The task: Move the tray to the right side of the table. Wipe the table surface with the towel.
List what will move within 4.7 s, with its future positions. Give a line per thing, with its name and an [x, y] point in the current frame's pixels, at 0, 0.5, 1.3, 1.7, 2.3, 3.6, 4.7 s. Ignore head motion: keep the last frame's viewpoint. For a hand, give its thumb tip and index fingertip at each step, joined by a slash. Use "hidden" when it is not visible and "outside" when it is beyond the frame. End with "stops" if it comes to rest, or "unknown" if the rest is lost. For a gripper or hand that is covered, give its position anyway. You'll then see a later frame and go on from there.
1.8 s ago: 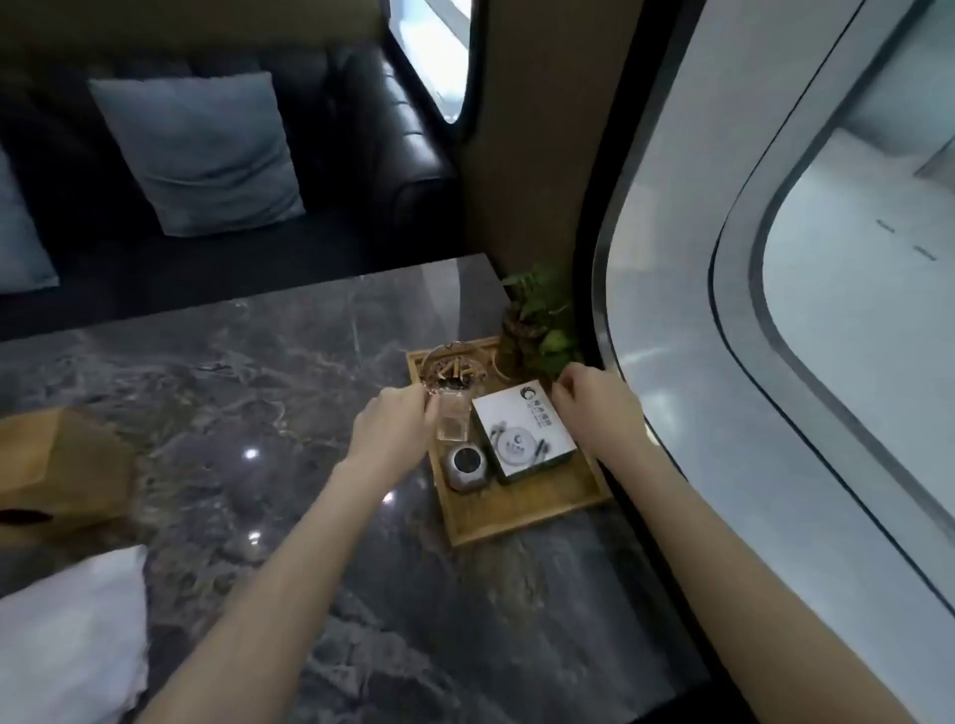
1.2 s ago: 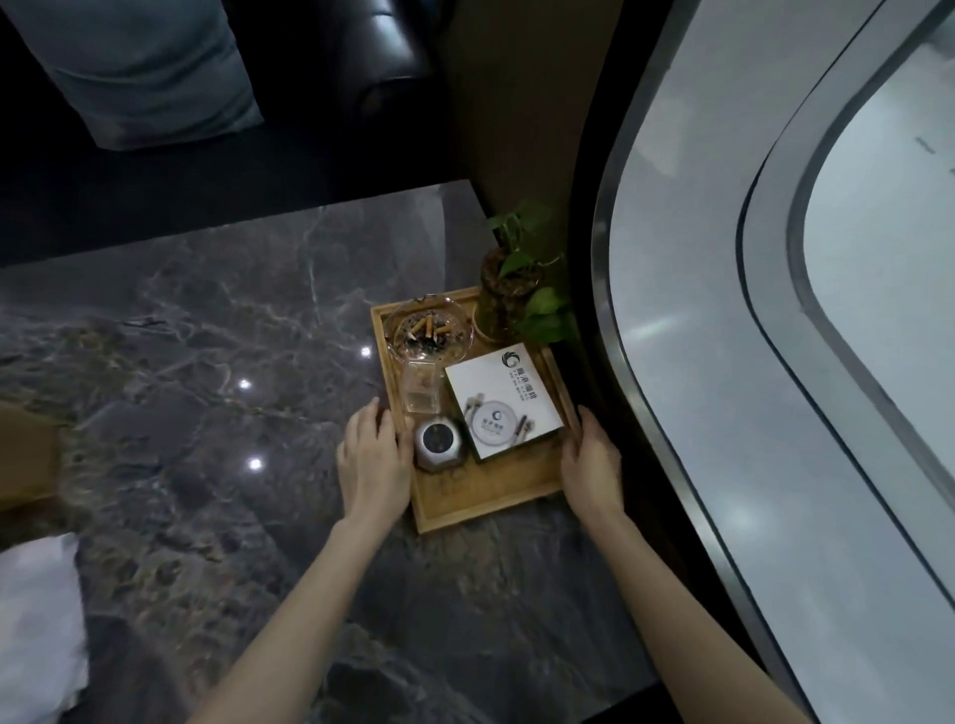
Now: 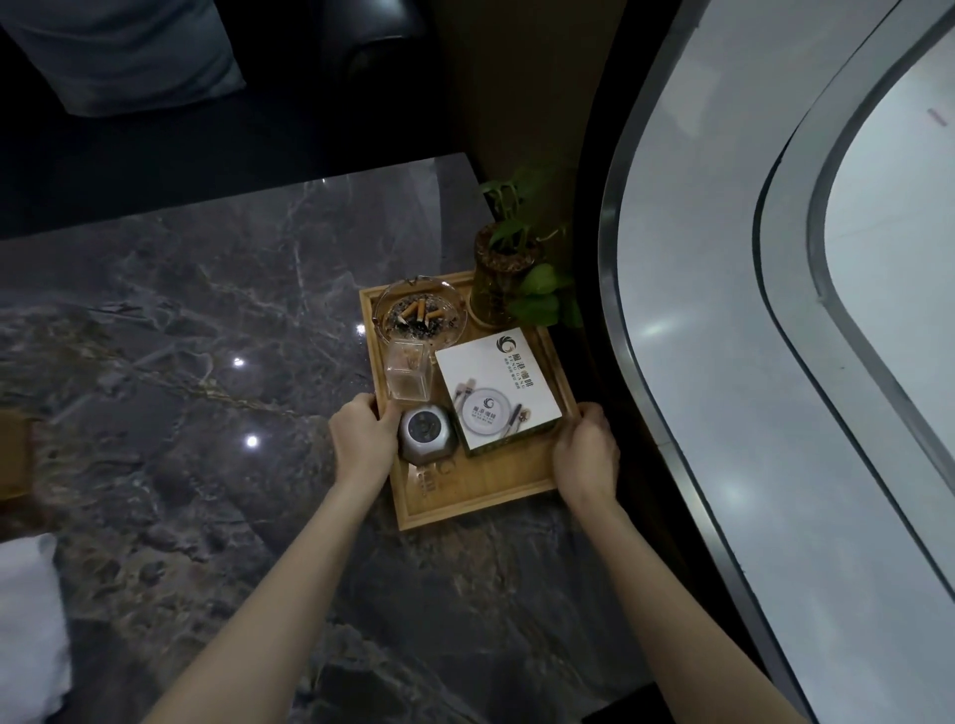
wooden tray with plant and small items: [466, 394] [449, 395] [253, 457] [192, 495] [203, 510] stops
white folded towel: [27, 627] [27, 627] [27, 627] [27, 627] [27, 627] [27, 627] [52, 619]
left hand: [395, 390]/[391, 417] [362, 401]/[367, 424] [138, 480]/[155, 501] [81, 517]/[94, 541] [95, 533]/[110, 553] outside outside
right hand: [573, 419]/[575, 412] [555, 414]/[554, 415] [381, 459]/[385, 456] [319, 497]/[331, 484] [318, 511]/[329, 507] [14, 534]/[64, 542] outside/[3, 581]

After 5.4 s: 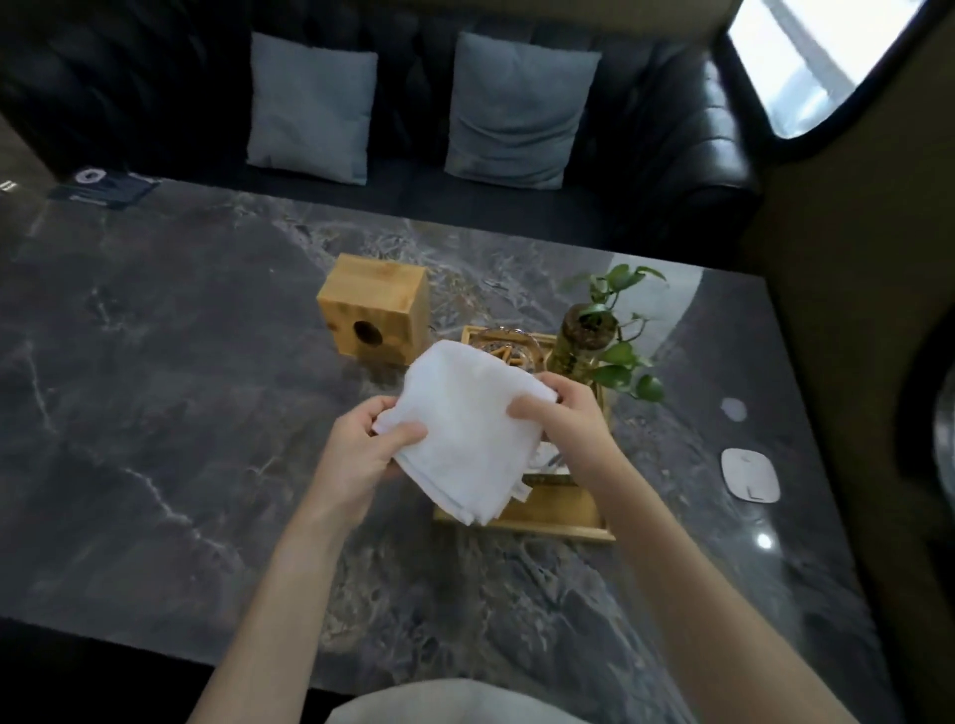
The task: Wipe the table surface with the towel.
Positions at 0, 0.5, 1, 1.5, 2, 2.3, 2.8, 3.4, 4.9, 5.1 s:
white folded towel: [463, 428] [675, 478] [799, 484] [868, 422] [775, 407] [749, 415] [739, 391] [704, 364] [717, 359] [707, 371]
left hand: [430, 420]/[426, 405] [677, 440]/[674, 417] [799, 440]/[796, 428] [696, 450]/[679, 414] [696, 455]/[665, 419] [677, 461]/[649, 434] [669, 467]/[646, 433] [671, 465]/[645, 436] [673, 447]/[637, 435] [669, 457]/[639, 434]
right hand: [506, 406]/[504, 399] [698, 489]/[685, 481] [858, 483]/[779, 463] [907, 395]/[867, 392] [738, 390]/[727, 419] [727, 404]/[728, 386] [684, 390]/[721, 361] [652, 380]/[667, 340] [672, 363]/[672, 337] [666, 384]/[662, 355]

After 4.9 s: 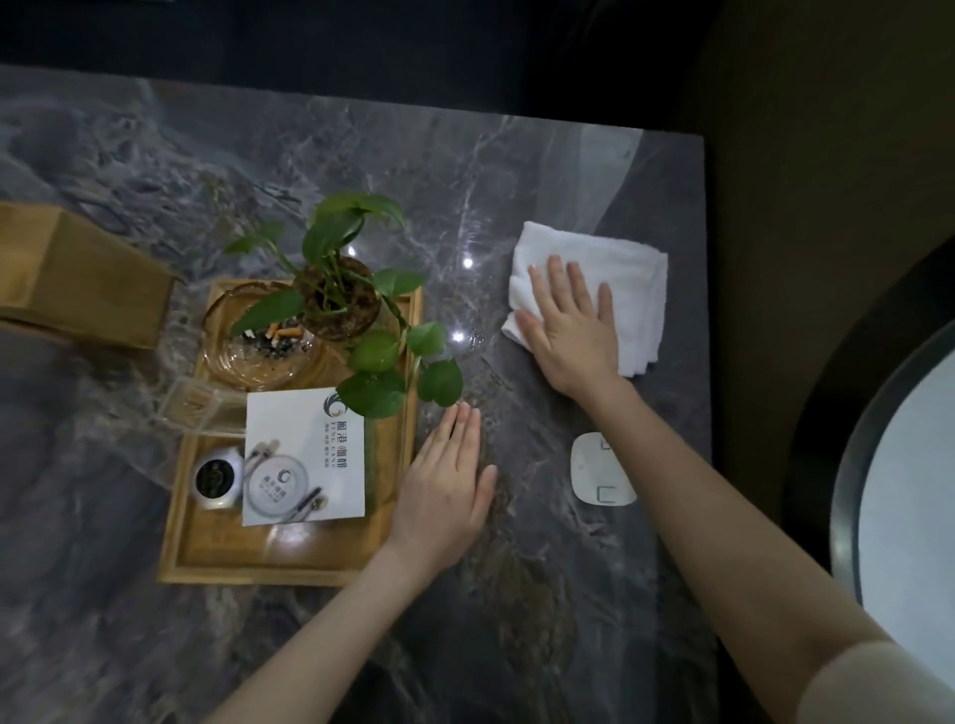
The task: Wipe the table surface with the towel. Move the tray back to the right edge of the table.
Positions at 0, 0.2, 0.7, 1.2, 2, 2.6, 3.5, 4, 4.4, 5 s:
white folded towel: [589, 299] [570, 318] [527, 417] [534, 477] [300, 538] [110, 475] [159, 444] [146, 443] [114, 451] [114, 451]
left hand: [490, 454]/[467, 420] [488, 464]/[467, 421] [492, 517]/[470, 433] [447, 497]/[452, 456] [89, 593]/[131, 560] outside outside outside [107, 469]/[133, 468] [203, 434]/[205, 408]
right hand: [526, 309]/[535, 263] [513, 343]/[516, 294] [482, 509]/[471, 457] [537, 503]/[513, 512] [340, 462]/[236, 473] [51, 485]/[58, 462] [96, 494]/[137, 436] [79, 542]/[93, 482] [232, 500]/[237, 488] [393, 498]/[419, 474]

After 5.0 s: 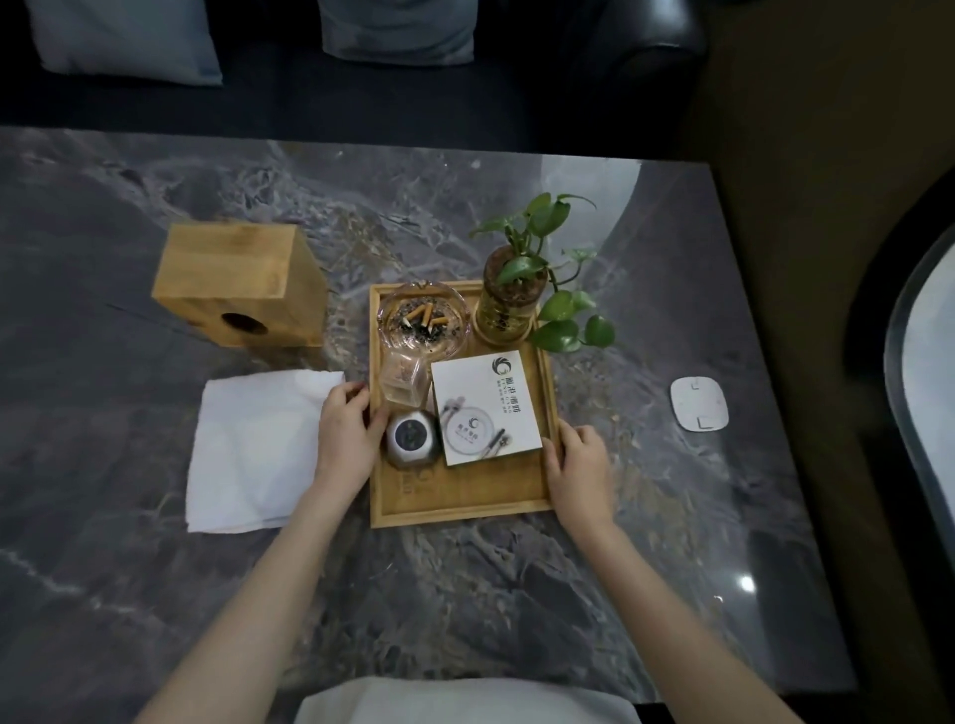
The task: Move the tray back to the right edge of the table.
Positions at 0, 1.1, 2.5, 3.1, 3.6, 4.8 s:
wooden tray with plant and small items: [461, 400] [461, 408] [697, 393] [691, 395] [687, 395] [726, 407]
left hand: [384, 407]/[373, 390] [377, 397]/[379, 415] [619, 370]/[615, 389] [613, 376]/[607, 393] [614, 376]/[601, 391] [681, 514]/[617, 441]
right hand: [547, 440]/[557, 424] [553, 422]/[546, 434] [789, 428]/[775, 428] [775, 430]/[764, 424] [768, 445]/[762, 423] [716, 531]/[740, 493]

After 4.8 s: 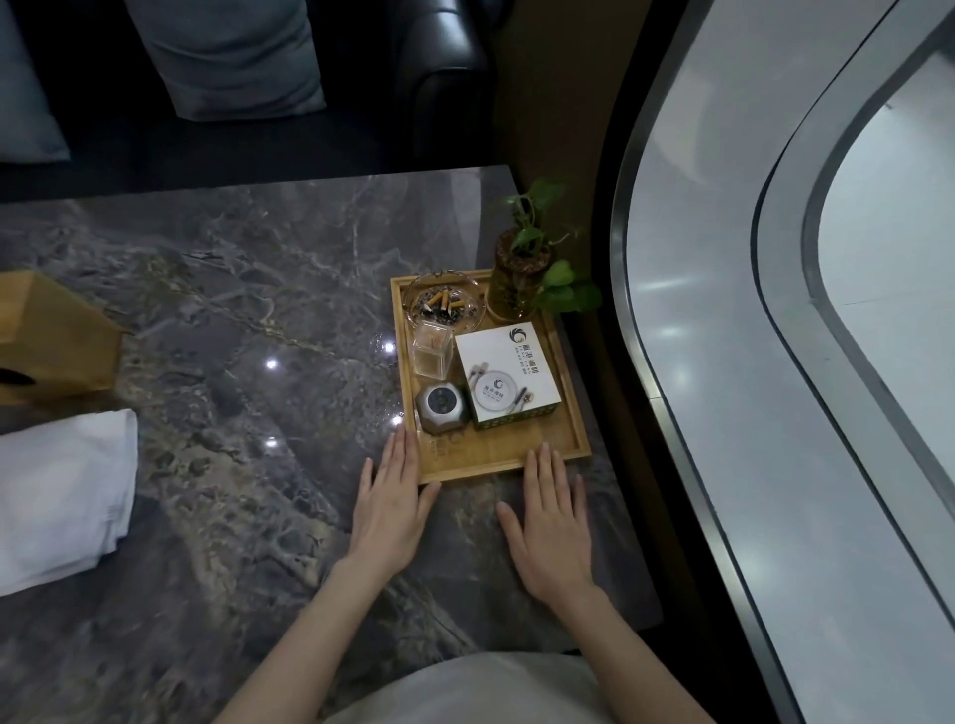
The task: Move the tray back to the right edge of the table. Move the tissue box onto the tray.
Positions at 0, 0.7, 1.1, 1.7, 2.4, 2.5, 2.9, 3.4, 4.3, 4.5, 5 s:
wooden tray with plant and small items: [483, 373] [497, 347] [502, 332] [501, 324] stops
wooden tissue box: [52, 337] [52, 337] [52, 337] [52, 337] [52, 337] [52, 337] [52, 337] [52, 337] [52, 337] [74, 345] [88, 348]
left hand: [446, 481]/[403, 426] [457, 444]/[421, 398] [464, 424]/[432, 378] [462, 414]/[433, 370] [461, 409]/[431, 366] [460, 410]/[430, 367] [458, 407]/[434, 365] [310, 382]/[316, 389] outside outside outside
right hand: [506, 494]/[539, 455] [522, 461]/[556, 415] [528, 440]/[559, 398] [528, 431]/[557, 388] [527, 425]/[549, 383] [527, 426]/[549, 384] [531, 401]/[545, 390] [396, 380]/[410, 401] [7, 291]/[57, 258] [2, 287]/[65, 267] [12, 294]/[59, 271]

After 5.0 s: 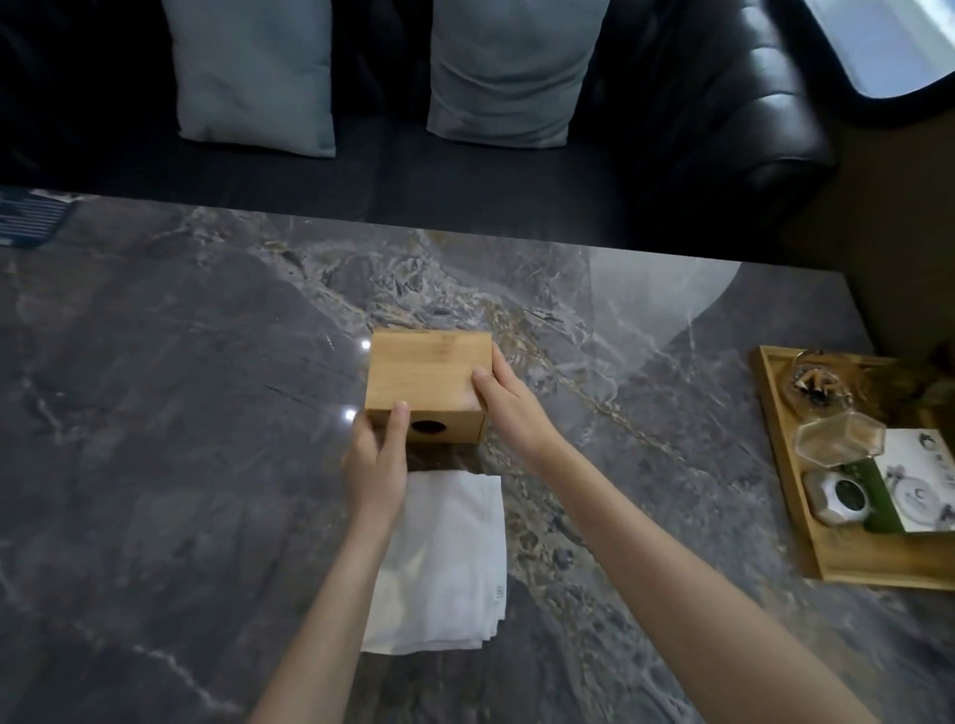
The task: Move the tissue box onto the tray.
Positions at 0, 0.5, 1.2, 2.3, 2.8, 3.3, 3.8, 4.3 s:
wooden tissue box: [428, 385] [494, 384] [786, 482] [917, 653] [916, 642] [904, 634] [885, 627] [885, 625]
left hand: [400, 400]/[388, 387] [484, 410]/[465, 390] [894, 556]/[828, 515] outside outside outside outside outside
right hand: [476, 362]/[487, 334] [570, 376]/[576, 344] outside outside outside outside outside outside

